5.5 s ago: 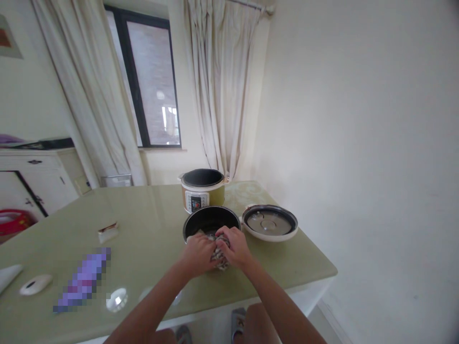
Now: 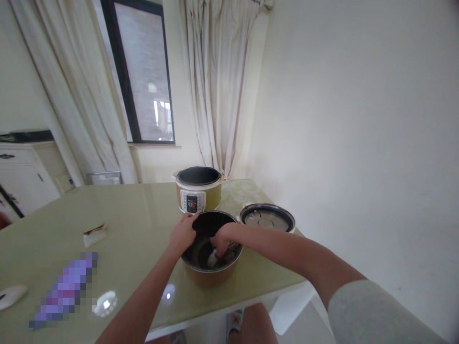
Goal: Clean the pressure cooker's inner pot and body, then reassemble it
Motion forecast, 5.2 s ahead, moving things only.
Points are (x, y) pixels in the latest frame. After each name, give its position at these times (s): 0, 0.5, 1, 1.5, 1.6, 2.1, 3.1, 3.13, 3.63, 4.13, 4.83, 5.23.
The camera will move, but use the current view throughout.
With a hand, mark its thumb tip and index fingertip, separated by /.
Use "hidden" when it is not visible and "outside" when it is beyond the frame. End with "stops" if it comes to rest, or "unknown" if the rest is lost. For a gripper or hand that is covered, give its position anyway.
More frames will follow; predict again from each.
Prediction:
copper inner pot with black lining: (212, 247) (213, 250) (215, 247) (215, 248) (215, 249) (211, 247) (211, 253) (211, 253) (207, 250) (204, 243) stops
patterned cleaning cloth: hidden (204, 251) (210, 257) (213, 261) (212, 260) (209, 250) (216, 229) (216, 233) (221, 279) (204, 274) (211, 270) (191, 274)
left hand: (189, 227)/(197, 213) (200, 214)/(201, 223) (221, 241)/(222, 244) (217, 267)/(218, 252) (207, 278)/(214, 250) (216, 246)/(211, 241) (195, 238)/(201, 224) (197, 245)/(202, 230) (222, 280)/(220, 264) (202, 274)/(194, 260) (212, 266)/(206, 259) (193, 278)/(194, 263)

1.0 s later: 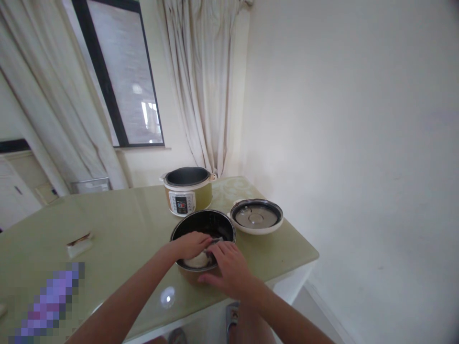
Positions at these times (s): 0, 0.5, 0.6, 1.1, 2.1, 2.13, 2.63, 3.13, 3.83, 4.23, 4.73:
copper inner pot with black lining: (203, 246) (203, 247) (203, 247) (198, 246) (197, 251) (197, 251) (196, 249) (193, 243) (190, 242) (190, 241) (194, 239)
patterned cleaning cloth: (200, 256) (202, 259) (201, 258) (197, 249) (201, 227) (201, 231) (211, 276) (194, 273) (201, 268) (181, 274) (187, 268)
left hand: (210, 239)/(212, 242) (205, 264)/(207, 249) (194, 276)/(203, 249) (204, 244)/(200, 240) (181, 238)/(188, 223) (183, 244)/(189, 230) (212, 277)/(210, 262) (192, 273)/(184, 260) (202, 264)/(196, 258) (183, 278)/(185, 263) (193, 264)/(189, 257)
right hand: (199, 276)/(207, 256) (209, 281)/(213, 240) (210, 281)/(212, 241) (208, 279)/(206, 234) (220, 219)/(222, 219) (221, 225)/(222, 224) (205, 237)/(204, 240) (198, 239)/(201, 241) (199, 241)/(197, 223) (189, 251)/(194, 248) (187, 261)/(195, 247)

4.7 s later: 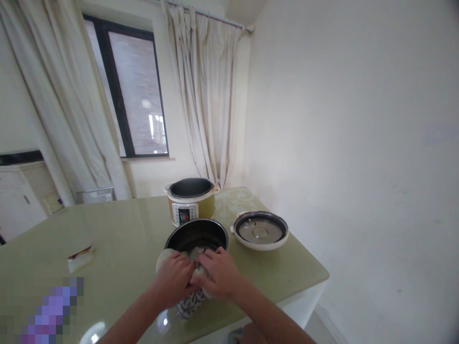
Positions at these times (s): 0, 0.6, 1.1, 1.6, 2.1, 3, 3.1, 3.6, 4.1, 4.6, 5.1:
copper inner pot with black lining: (197, 254) (197, 256) (198, 256) (201, 257) (203, 260) (199, 262) (202, 264) (202, 260) (201, 259) (200, 255) (202, 249)
patterned cleaning cloth: (189, 286) (189, 295) (192, 295) (194, 295) (197, 300) (193, 305) (193, 299) (190, 288) (190, 288) (191, 283) (198, 281)
left hand: (195, 281)/(191, 274) (204, 287)/(198, 279) (205, 286)/(198, 279) (204, 287)/(196, 278) (209, 292)/(201, 282) (199, 294)/(195, 284) (199, 297)/(190, 286) (197, 290)/(187, 282) (199, 285)/(191, 277) (199, 277)/(191, 270) (206, 267)/(201, 265)
right hand: (189, 279)/(197, 263) (190, 292)/(196, 265) (192, 294)/(197, 263) (193, 295)/(201, 267) (210, 279)/(210, 268) (205, 269)/(206, 268) (212, 259)/(214, 262) (213, 259)/(215, 259) (215, 247)/(217, 258) (208, 243)/(213, 254) (212, 244)/(213, 254)

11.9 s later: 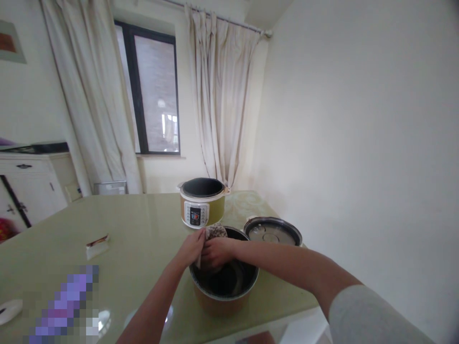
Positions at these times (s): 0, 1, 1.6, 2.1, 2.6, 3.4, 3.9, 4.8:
copper inner pot with black lining: (224, 270) (225, 272) (224, 273) (222, 265) (218, 269) (212, 264) stops
patterned cleaning cloth: (213, 239) (231, 280) (239, 247) (211, 263) (226, 274) (202, 273) (205, 253) hidden
left hand: (205, 231)/(210, 232) (226, 296)/(235, 276) (238, 267)/(241, 269) (213, 252)/(215, 253) (240, 268)/(233, 276) (216, 273)/(214, 277) (211, 233)/(213, 235) (198, 232)/(197, 232)
right hand: (215, 263)/(211, 270) (222, 312)/(231, 301) (219, 311)/(229, 306) (218, 299)/(227, 295) (215, 301)/(226, 293) (202, 298)/(209, 293) (199, 298)/(209, 293) unknown

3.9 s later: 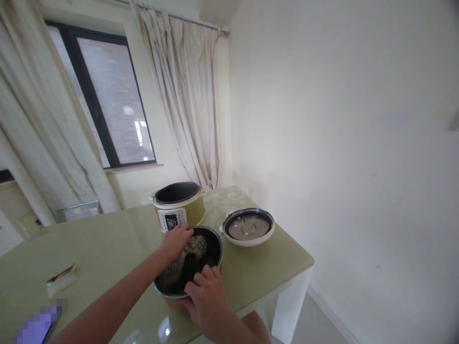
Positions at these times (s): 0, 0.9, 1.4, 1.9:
left hand: (188, 237)/(192, 238) (175, 239)/(175, 238) (171, 242)/(177, 233) (176, 235)/(180, 237)

